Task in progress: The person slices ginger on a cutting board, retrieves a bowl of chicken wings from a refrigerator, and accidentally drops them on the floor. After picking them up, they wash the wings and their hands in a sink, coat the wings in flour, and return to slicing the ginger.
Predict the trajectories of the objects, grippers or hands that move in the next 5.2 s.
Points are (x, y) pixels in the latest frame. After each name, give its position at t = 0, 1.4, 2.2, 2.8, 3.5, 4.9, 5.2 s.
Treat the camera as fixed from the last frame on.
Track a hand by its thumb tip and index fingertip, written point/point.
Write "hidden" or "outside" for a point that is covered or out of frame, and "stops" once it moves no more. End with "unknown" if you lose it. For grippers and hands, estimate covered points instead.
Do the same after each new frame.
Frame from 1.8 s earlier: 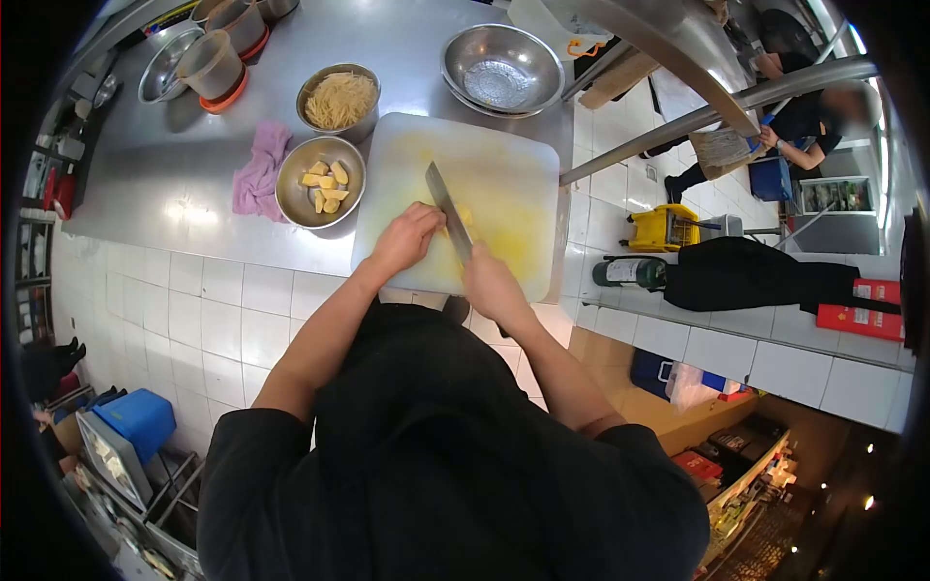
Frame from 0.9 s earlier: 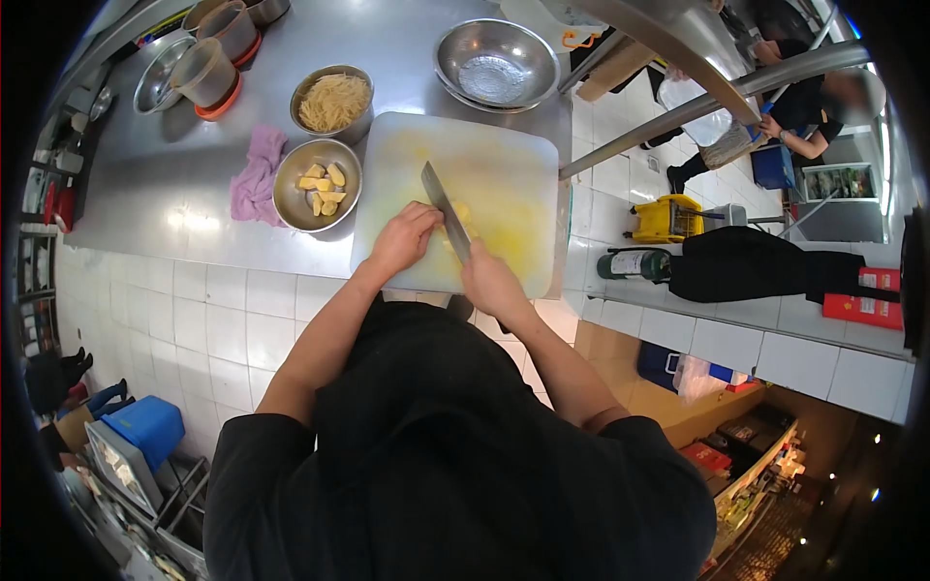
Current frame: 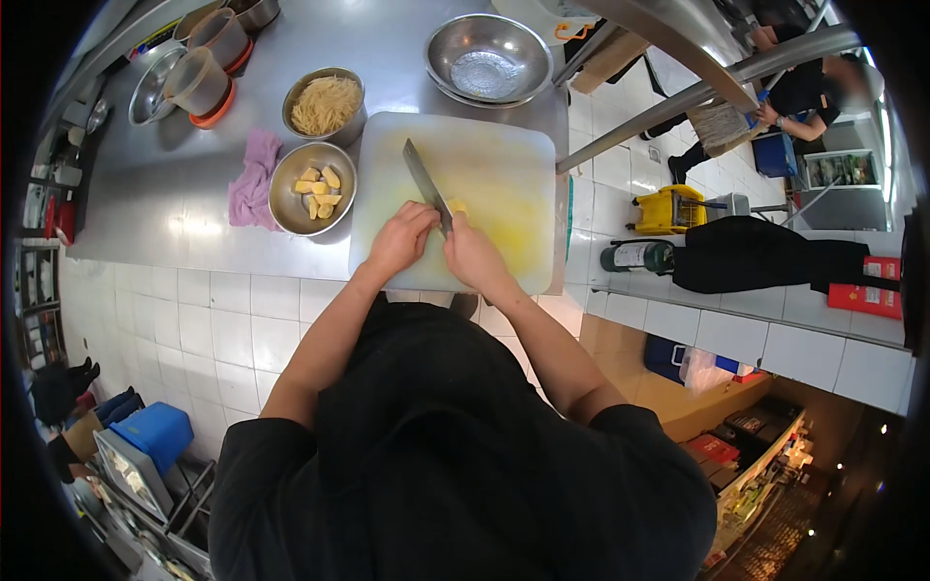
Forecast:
steel cleaver: (430, 192) (509, 291) (522, 272) (525, 243) (523, 243) (479, 204) (466, 201)
left hand: (430, 226)/(437, 219) (475, 267)/(472, 240) (456, 237)/(445, 199) (465, 238)/(459, 186) (424, 213)/(423, 203) (440, 232)/(453, 221) (438, 234)/(455, 221)
right hand: (451, 239)/(458, 227) (526, 315)/(514, 314) (548, 297)/(541, 302) (546, 272)/(549, 280) (531, 274)/(533, 283) (503, 261)/(507, 254) (494, 254)/(498, 248)

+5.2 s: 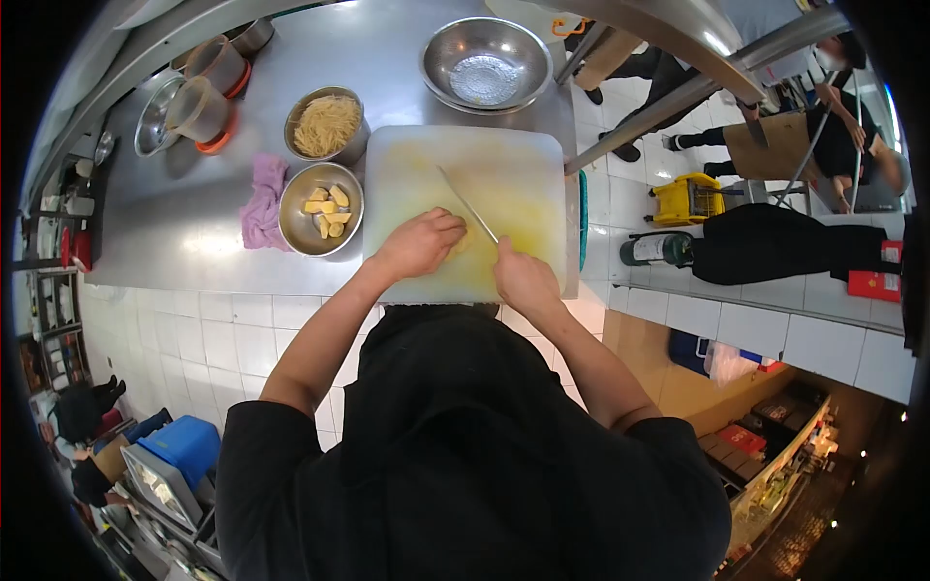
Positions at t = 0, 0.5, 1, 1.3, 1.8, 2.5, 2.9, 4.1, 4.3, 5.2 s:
left hand: (448, 247)/(463, 234) (438, 251)/(454, 237) (448, 263)/(458, 240) (449, 261)/(453, 242) (446, 262)/(452, 246) (444, 262)/(450, 246) (445, 263)/(452, 245) (451, 248)/(456, 238) (470, 229)/(476, 219) (683, 85)/(654, 62)
right hand: (504, 264)/(508, 257) (497, 256)/(505, 250) (501, 254)/(507, 230) (502, 254)/(506, 239) (502, 254)/(506, 235) (502, 253)/(507, 235) (504, 253)/(508, 236) (548, 255)/(553, 253) (609, 276)/(611, 284) (715, 338)/(715, 337)

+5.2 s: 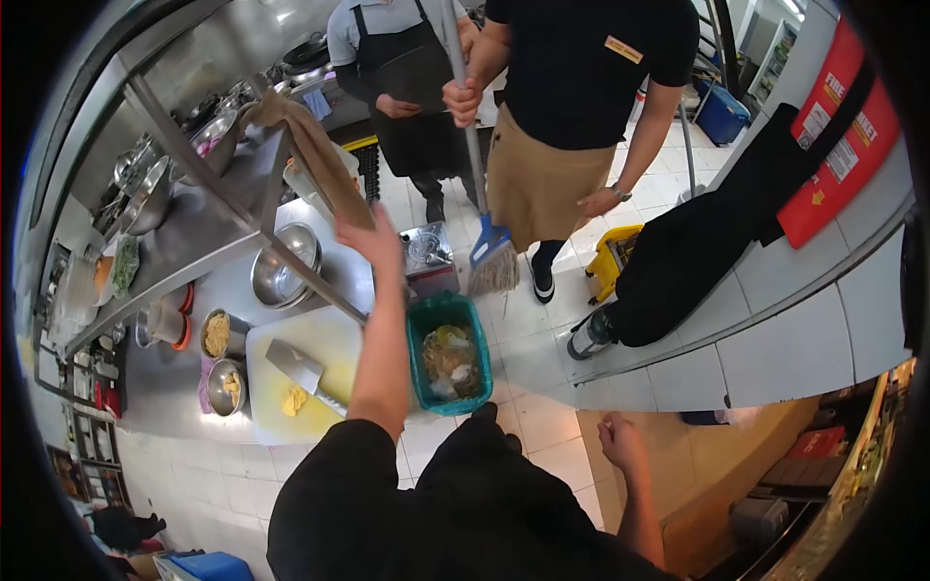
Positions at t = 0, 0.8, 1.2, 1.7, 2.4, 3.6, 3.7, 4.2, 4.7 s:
left hand: (380, 205)/(337, 211) (349, 191)/(328, 200) (362, 198)/(347, 204) (519, 145)/(521, 151) (547, 95)/(541, 97) (702, 100)/(699, 102) (693, 104)/(690, 105) (723, 104)/(718, 103) (803, 111)/(803, 113)
right hand: (602, 427)/(608, 423) (590, 277)/(591, 278) (605, 211)/(604, 216) (679, 175)/(680, 178) (678, 168)/(678, 173) (740, 149)/(739, 152) (762, 145)/(763, 148) (816, 120)/(823, 126) (811, 116)/(814, 121)

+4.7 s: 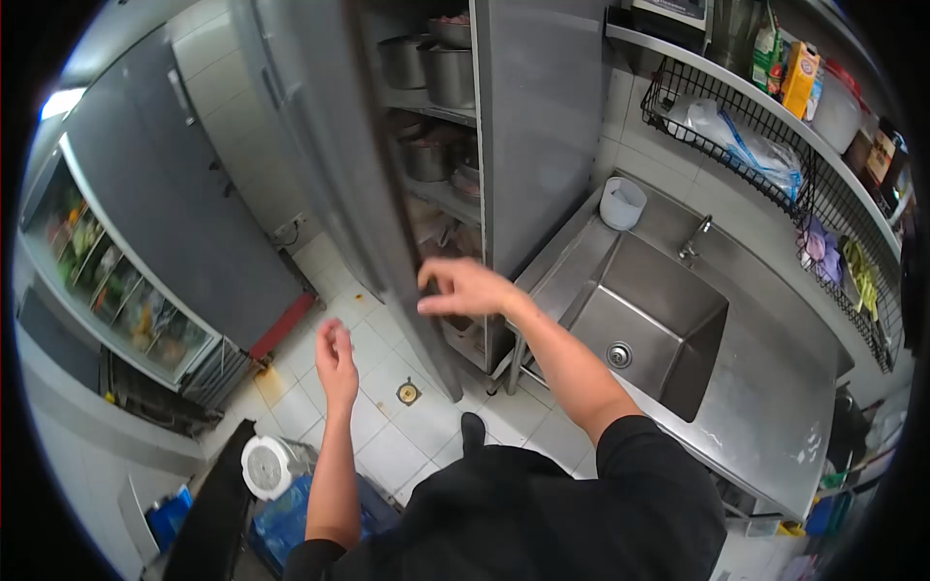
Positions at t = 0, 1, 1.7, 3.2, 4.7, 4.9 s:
gray refrigerator door: (346, 182) (250, 204) (237, 184) (275, 231) hidden hidden
small steel bowl of chicken wings: hidden (448, 171) (461, 186) (140, 490) (136, 528) (134, 523)
left hand: (344, 336)/(343, 330) (174, 318)/(170, 297) (454, 190)/(451, 194) (154, 501)/(154, 505) (129, 522)/(149, 537) (128, 518)/(144, 531)
right hand: (428, 308)/(439, 285) (463, 173)/(478, 167) (466, 168)/(478, 165) (304, 415)/(305, 411) (222, 355)/(226, 353) (234, 349)/(238, 346)

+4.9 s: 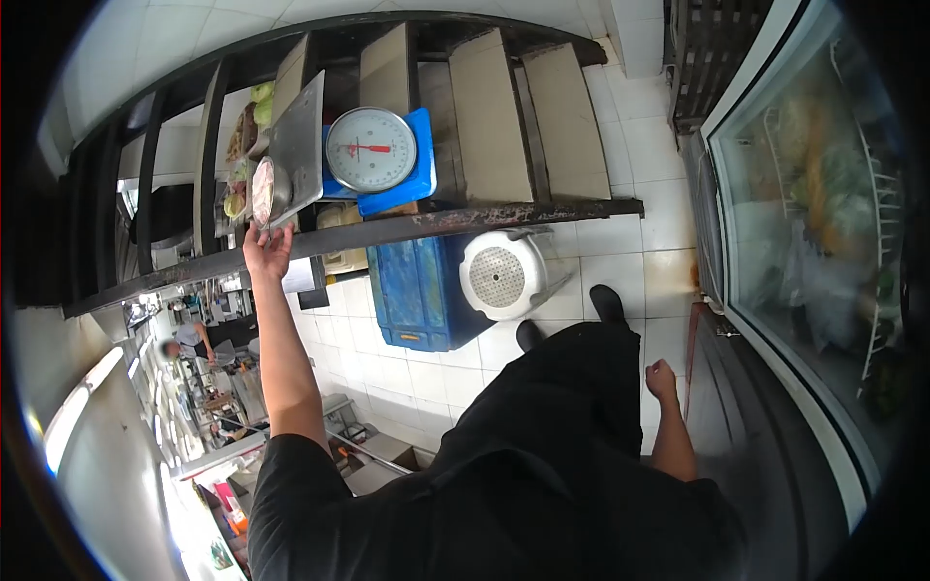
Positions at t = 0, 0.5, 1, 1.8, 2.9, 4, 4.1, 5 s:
small steel bowl of chicken wings: (270, 193) (270, 189) (317, 289) (375, 468) (421, 405) (404, 388) (399, 392) (368, 394)
raw chicken wing: hidden hidden hidden hidden hidden (375, 426) (375, 426) (348, 426)
raw chicken wing: hidden hidden hidden hidden (427, 418) (423, 414) (404, 410) hidden
left hand: (253, 221)/(269, 226) (261, 215)/(269, 218) (321, 325)/(321, 316) (385, 486)/(386, 483) (462, 403)/(467, 410) (422, 415)/(421, 415) (403, 411)/(401, 411) (390, 418)/(390, 419)
right hand: (650, 366)/(655, 368) (683, 377)/(685, 379) (649, 334)/(656, 331) (390, 403)/(390, 394) (425, 400)/(422, 395) (403, 381)/(404, 379) (397, 386)/(398, 384) (366, 389)/(368, 387)

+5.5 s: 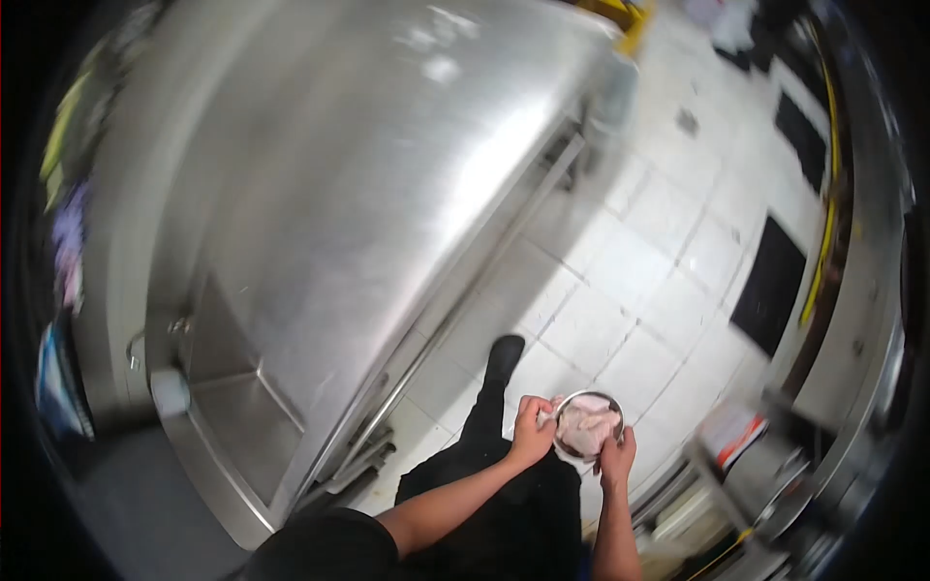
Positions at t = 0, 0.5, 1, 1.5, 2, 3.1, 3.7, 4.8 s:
small steel bowl of chicken wings: (587, 424) (414, 333) (342, 263) stops
raw chicken wing: (548, 414) (289, 383) (356, 335) stops
chrome faucet handle: hidden (125, 393) (135, 347) (171, 329) stops
left hand: (547, 417)/(545, 410) (315, 445)/(292, 418) (164, 318)/(169, 319) (224, 352)/(221, 346) (173, 351)/(179, 337) (288, 296)/(293, 261) (312, 256)/(306, 229) (225, 322)/(236, 308)
right hand: (608, 437)/(610, 432) (543, 390)/(538, 362) (370, 331)/(385, 327) (243, 395)/(245, 391) (154, 367)/(160, 360) (310, 299)/(309, 261) (336, 282)/(325, 250) (220, 278)/(240, 289)

